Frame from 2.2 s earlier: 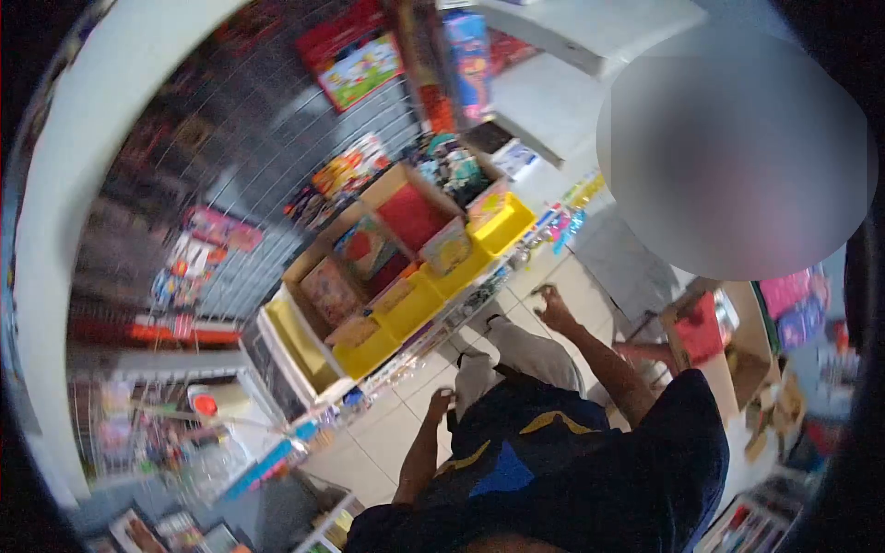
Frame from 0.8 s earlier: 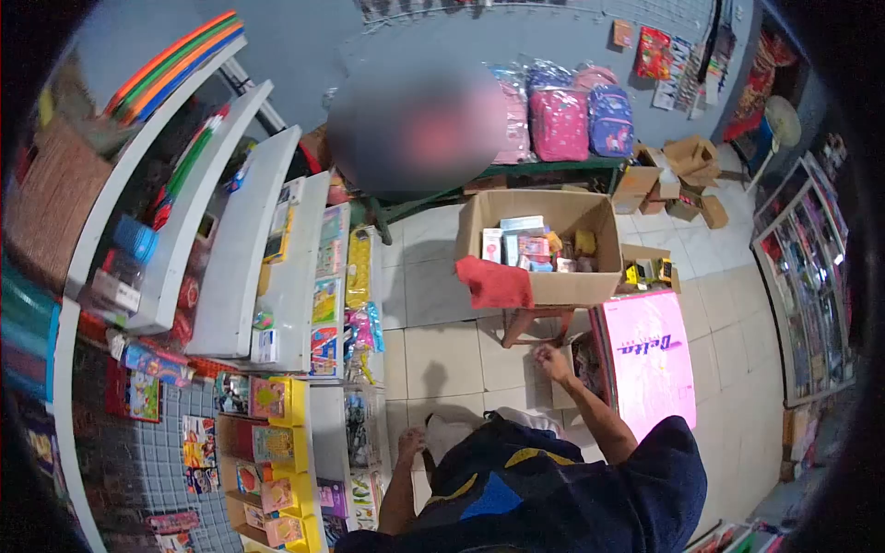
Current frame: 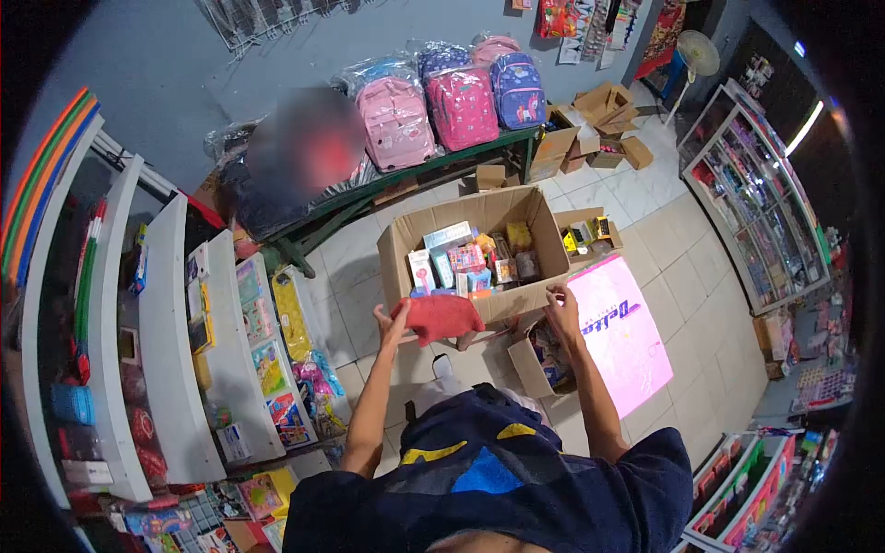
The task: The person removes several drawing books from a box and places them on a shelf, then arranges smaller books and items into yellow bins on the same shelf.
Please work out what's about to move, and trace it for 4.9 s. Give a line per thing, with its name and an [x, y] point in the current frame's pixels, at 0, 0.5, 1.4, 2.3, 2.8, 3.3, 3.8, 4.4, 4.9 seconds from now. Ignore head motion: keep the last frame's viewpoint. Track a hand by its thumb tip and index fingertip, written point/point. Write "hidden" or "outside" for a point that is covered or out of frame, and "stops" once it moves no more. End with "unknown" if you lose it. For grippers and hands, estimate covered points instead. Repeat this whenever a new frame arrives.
small white box: hidden hidden [464, 283] [483, 249] [378, 333] [388, 499] [392, 547] outside outside
left hand: [409, 304]/[385, 308] [422, 303]/[395, 302] [418, 308]/[413, 308] [467, 274]/[436, 255] [385, 338]/[394, 327] [379, 518]/[389, 488] outside outside outside
right hand: [548, 294]/[549, 289] [529, 293]/[525, 283] [461, 284]/[465, 286] [486, 242]/[482, 241] [405, 315]/[398, 305] [376, 487]/[363, 478] [385, 535]/[371, 530] [335, 551]/[330, 549] outside

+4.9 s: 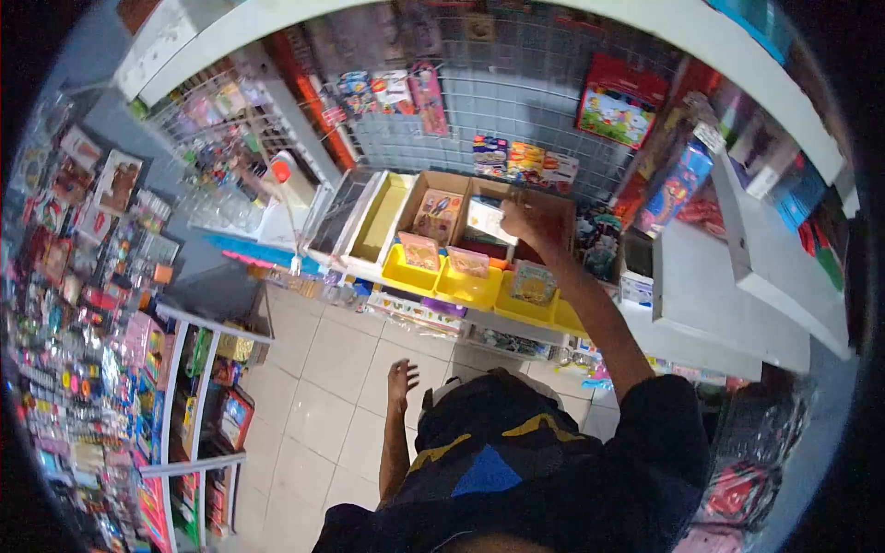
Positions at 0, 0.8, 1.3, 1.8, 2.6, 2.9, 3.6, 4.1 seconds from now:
left hand: [404, 361]/[408, 360] [414, 448]/[414, 448] [409, 465]/[410, 466] [403, 455]/[403, 454] [395, 438]/[396, 437] [398, 441]/[399, 440] [385, 433]/[388, 432] [397, 376]/[394, 380]
right hand: [509, 225]/[507, 216] [491, 239]/[489, 233] [492, 248]/[487, 240] [495, 244]/[490, 233] [486, 223]/[491, 214] [486, 226]/[484, 214] [493, 224]/[493, 220] [505, 464]/[515, 464]

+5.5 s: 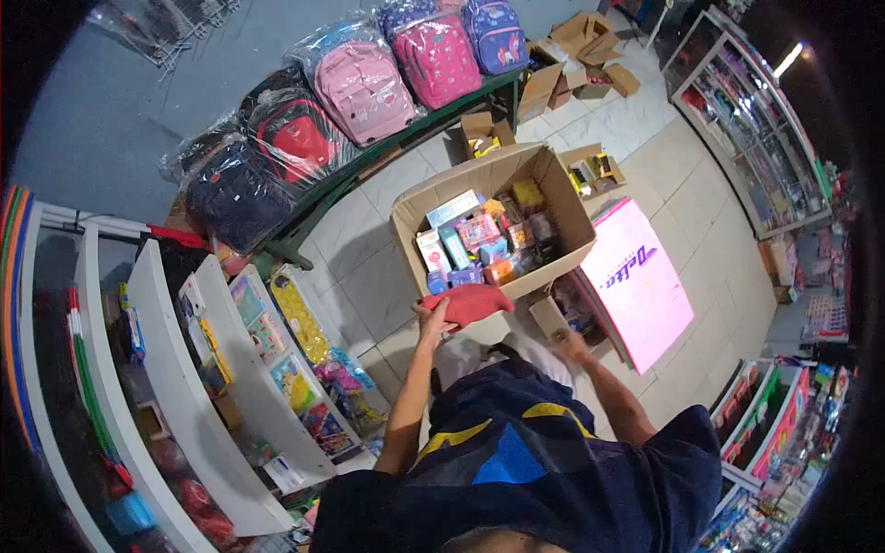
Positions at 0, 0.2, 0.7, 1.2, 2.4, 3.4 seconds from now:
right hand: [555, 337]/[556, 337] [591, 285]/[593, 280] [541, 234]/[534, 231] [539, 260]/[541, 256] [522, 230]/[520, 221] [502, 224]/[497, 202]

